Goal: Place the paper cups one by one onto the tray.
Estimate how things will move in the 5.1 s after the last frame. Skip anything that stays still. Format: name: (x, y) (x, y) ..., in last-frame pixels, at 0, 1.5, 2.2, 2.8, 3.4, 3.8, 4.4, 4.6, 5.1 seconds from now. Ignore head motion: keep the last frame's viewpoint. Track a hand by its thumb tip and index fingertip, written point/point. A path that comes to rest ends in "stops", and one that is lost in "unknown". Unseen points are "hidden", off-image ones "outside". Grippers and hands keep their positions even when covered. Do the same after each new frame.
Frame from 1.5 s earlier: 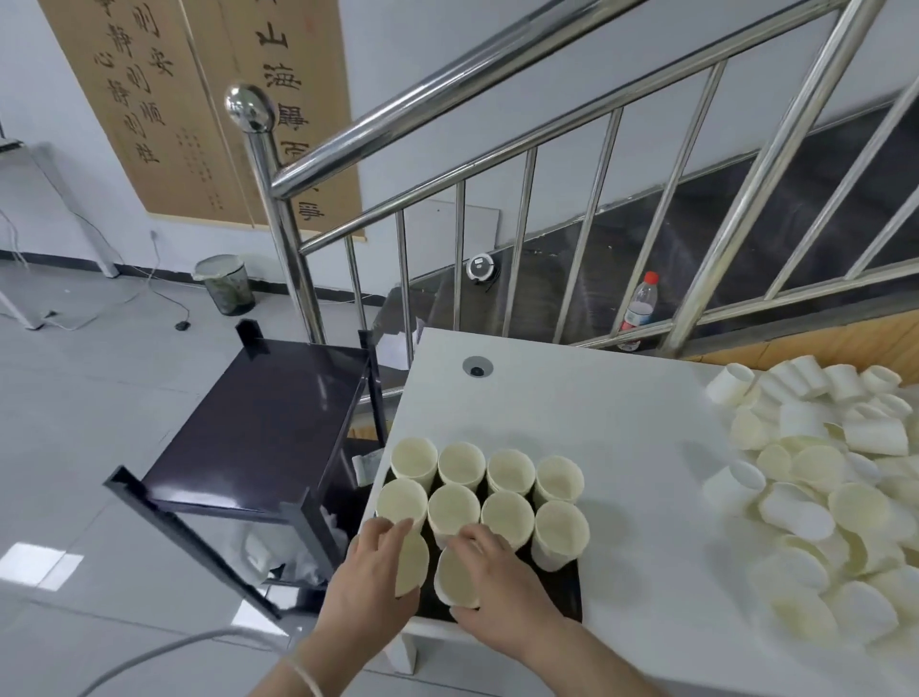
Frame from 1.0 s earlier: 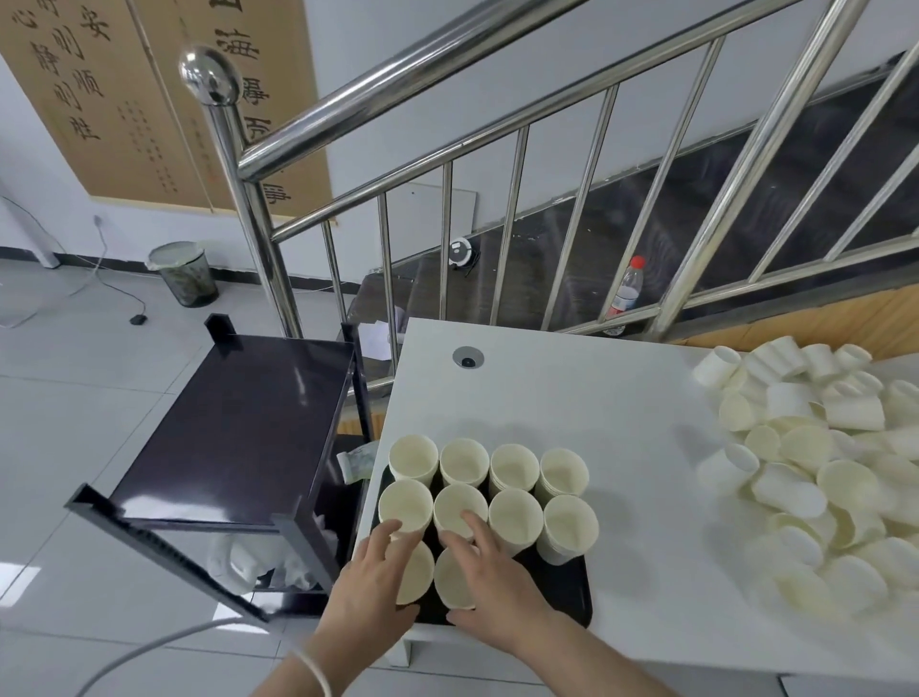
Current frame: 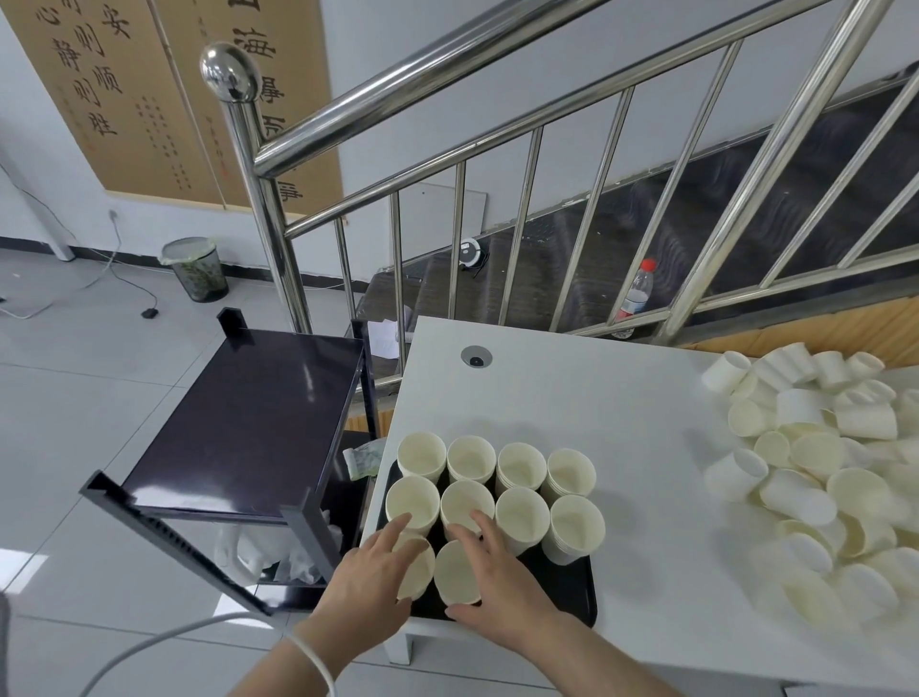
white paper cup: (412, 568) (390, 550) stops
white paper cup: (797, 496) (797, 496) (797, 496) (797, 496) (804, 480) (783, 463) (672, 470) (661, 479) (668, 480)
white paper cup: (735, 474) (735, 474) (735, 474) (735, 474) (735, 474) (735, 473) (734, 471) (720, 476) (706, 461)
left hand: (408, 589)/(432, 534) (592, 579)/(584, 535) (778, 596)/(767, 549) (739, 513)/(734, 478) (760, 488)/(747, 455) (799, 480)/(762, 415) (690, 478)/(681, 430) (671, 486)/(668, 441) (714, 487)/(678, 431)
right hand: (449, 596)/(447, 517) (616, 582)/(622, 514) (802, 615)/(801, 552) (795, 514)/(812, 475) (817, 484)/(812, 455) (812, 446)/(798, 432) (751, 464)/(741, 430) (745, 473)/(724, 444) (734, 443)/(724, 426)

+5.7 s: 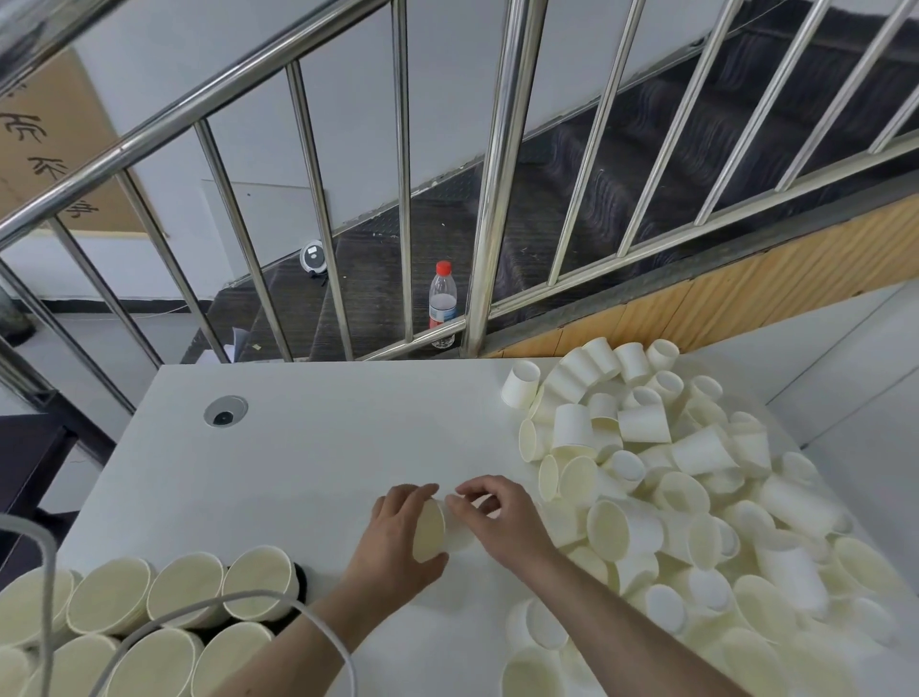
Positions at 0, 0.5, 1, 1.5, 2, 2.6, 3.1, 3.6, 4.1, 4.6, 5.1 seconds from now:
white paper cup: (424, 530) (413, 549) (404, 567) (416, 570) (416, 634) outside outside outside (251, 694) (249, 682) (220, 693)
white paper cup: (459, 522) (465, 527) (465, 545) (456, 565) (448, 636) outside outside outside outside outside hidden
left hand: (448, 550)/(436, 479) (444, 559)/(427, 479) (397, 583)/(410, 516) (404, 594)/(418, 526) (386, 695)/(411, 611) outside outside outside outside outside outside
right hand: (449, 494)/(455, 492) (489, 515)/(480, 510) (466, 537)/(474, 496) (451, 591)/(441, 523) (435, 678)/(432, 590) outside outside/(251, 693) outside/(260, 664) outside/(260, 662) outside/(258, 665) outside/(347, 650)

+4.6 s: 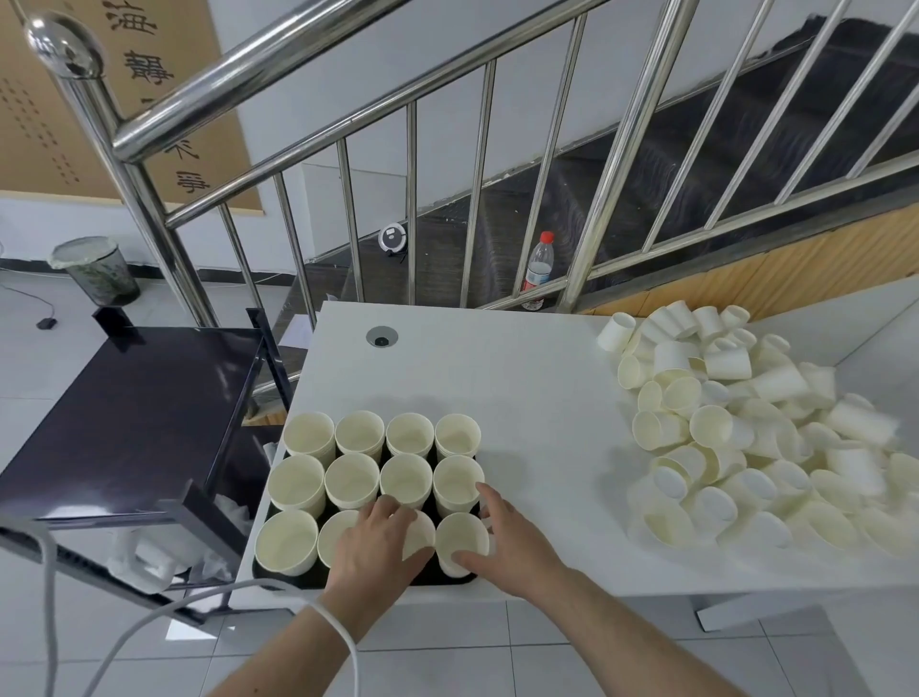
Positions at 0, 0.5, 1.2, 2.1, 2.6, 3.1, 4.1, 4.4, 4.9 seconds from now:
white paper cup: (681, 395) (681, 395) (681, 395) (681, 395) (681, 385) (647, 378) (573, 413) stops
white paper cup: (671, 359) (671, 359) (671, 359) (671, 359) (671, 359) (671, 359) (668, 358) (653, 344) (616, 414)
left hand: (433, 541)/(418, 507) (509, 513)/(495, 486) (653, 490)/(638, 461) (644, 393)/(631, 376) (649, 397)/(633, 376) (660, 401)/(637, 364) (593, 426)/(560, 387) (598, 421)/(569, 380) (589, 420)/(567, 380)
right hand: (451, 554)/(479, 477) (531, 520)/(548, 465) (675, 495)/(683, 452) (675, 407)/(685, 363) (679, 393)/(680, 356) (651, 384)/(649, 343) (693, 361)/(675, 343) (677, 336)/(662, 326) (631, 390)/(615, 393)

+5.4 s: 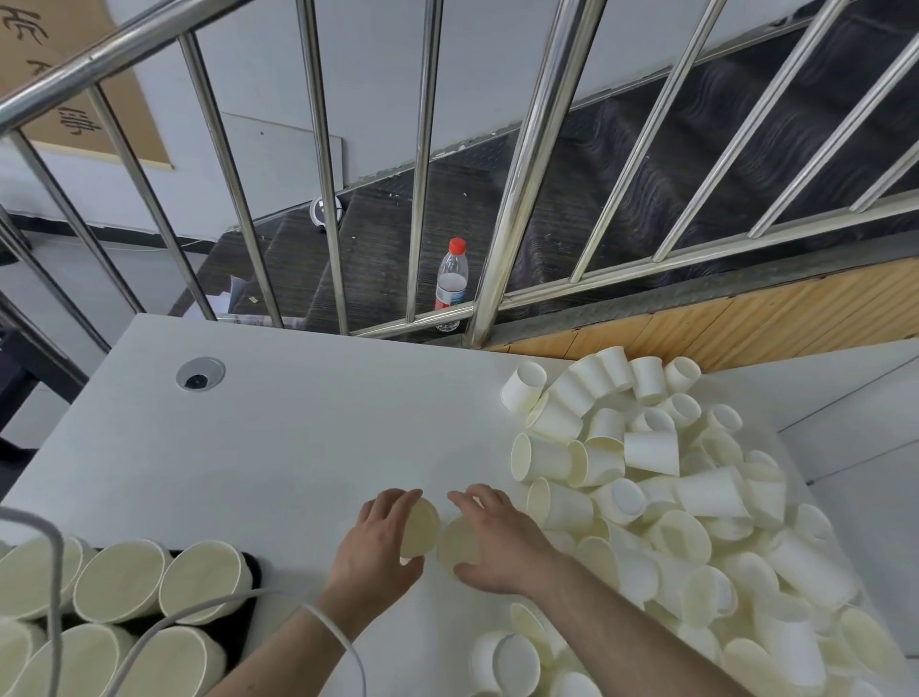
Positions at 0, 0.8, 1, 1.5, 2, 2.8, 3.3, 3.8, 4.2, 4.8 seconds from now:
white paper cup: (415, 527) (384, 542) (379, 555) (306, 680) outside outside outside outside outside outside
white paper cup: (459, 543) (450, 552) (449, 565) (403, 597) (172, 672) outside outside outside outside outside
left hand: (423, 548)/(418, 483) (393, 559)/(395, 489) (387, 568)/(389, 497) (335, 658)/(320, 562) outside/(45, 634) outside outside outside outside outside/(316, 691)
right hand: (459, 562)/(450, 490) (443, 561)/(447, 502) (442, 593)/(438, 521) (414, 622)/(394, 528) outside/(166, 580) outside outside outside outside outside/(397, 679)

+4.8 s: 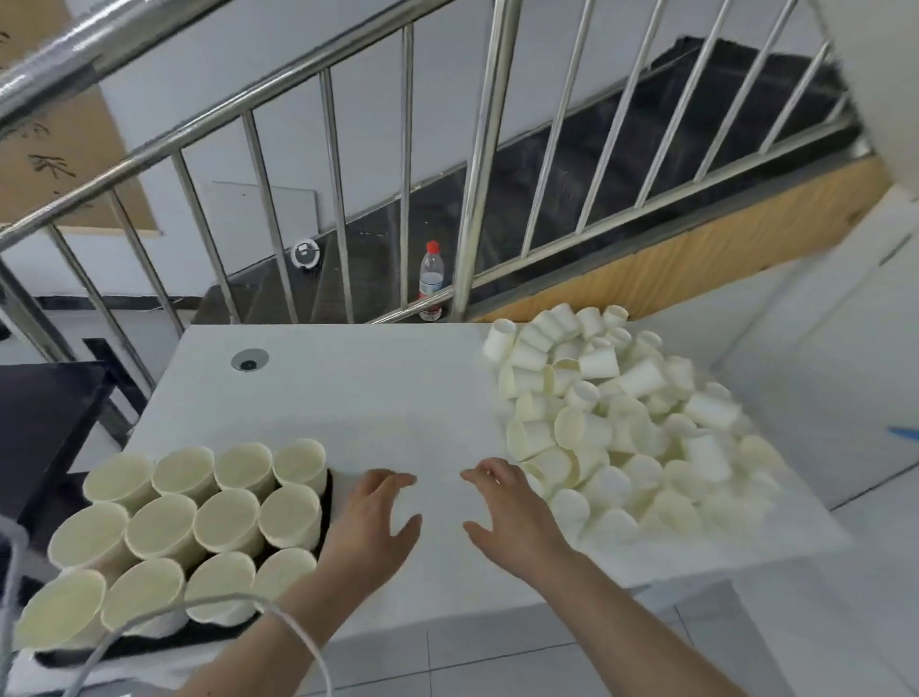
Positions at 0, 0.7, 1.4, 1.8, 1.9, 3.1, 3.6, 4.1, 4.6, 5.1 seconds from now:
white paper cup: (582, 430) (581, 434) (545, 398) (507, 409) (487, 420) (462, 440) (465, 436) (467, 451) (416, 515) (255, 550)
white paper cup: (536, 408) (536, 408) (539, 409) (541, 409) (541, 409) (510, 440) (505, 444) (509, 443) (465, 494) (343, 530)
left hand: (419, 511)/(414, 472) (518, 433)/(510, 406) (545, 430)/(524, 382) (520, 423)/(502, 392) (496, 432)/(482, 402) (481, 453)/(454, 407) (473, 445)/(460, 404) (476, 465)/(462, 419) (437, 536)/(407, 478) (276, 573)/(243, 514)
right hand: (464, 514)/(461, 463) (586, 451)/(577, 402) (537, 405)/(544, 363) (536, 398)/(534, 372) (543, 403)/(541, 384) (513, 419)/(513, 397) (509, 439)/(495, 401) (514, 448)/(500, 401) (480, 519)/(458, 460) (327, 565)/(312, 496)

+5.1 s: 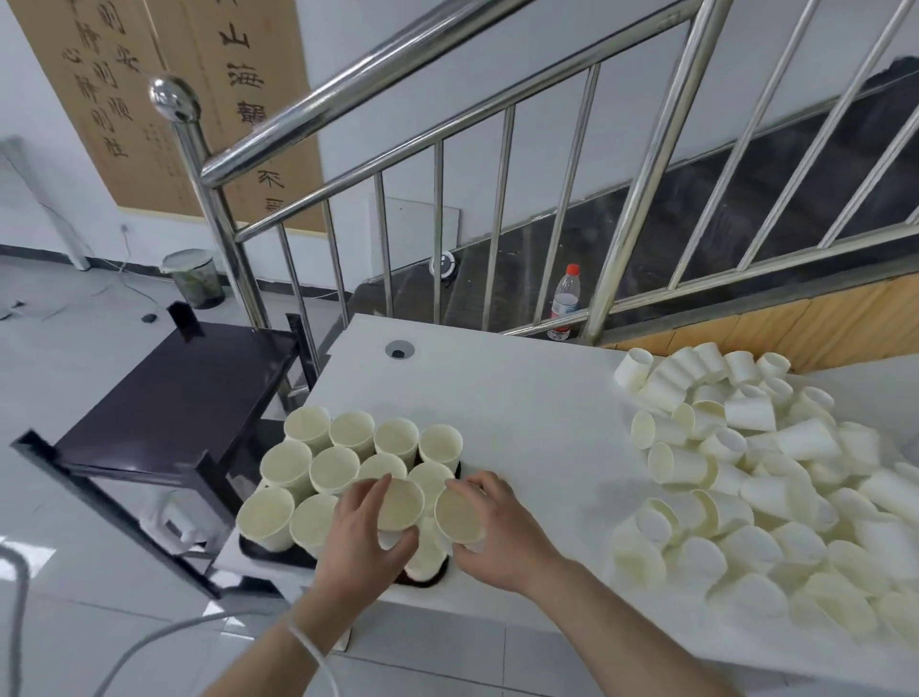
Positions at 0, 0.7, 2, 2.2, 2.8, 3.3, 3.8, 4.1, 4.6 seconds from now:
white paper cup: (398, 507) (372, 527) (365, 538) (365, 538) hidden hidden hidden hidden hidden
white paper cup: (459, 514) (427, 539) (400, 544) (400, 544) (400, 544) hidden hidden hidden hidden
white paper cup: (676, 464) (676, 464) (676, 464) (676, 464) (676, 464) (669, 463) (650, 444) (628, 443) (595, 449)
white paper cup: (658, 431) (658, 431) (658, 431) (658, 431) (658, 431) (658, 431) (658, 431) (658, 431) (653, 455)
left hand: (416, 530)/(390, 475) (385, 549)/(376, 483) (499, 525)/(494, 488) (571, 541)/(567, 504) (639, 474)/(632, 445) (620, 442)/(613, 420) (626, 454)/(615, 422) (629, 458)/(613, 415) (596, 461)/(585, 420)
right hand: (452, 538)/(446, 474) (411, 555)/(410, 490) (542, 532)/(540, 480) (620, 544)/(616, 492) (692, 498)/(681, 456) (679, 467)/(656, 438) (647, 455)/(645, 423) (632, 455)/(628, 410) (673, 461)/(650, 419)

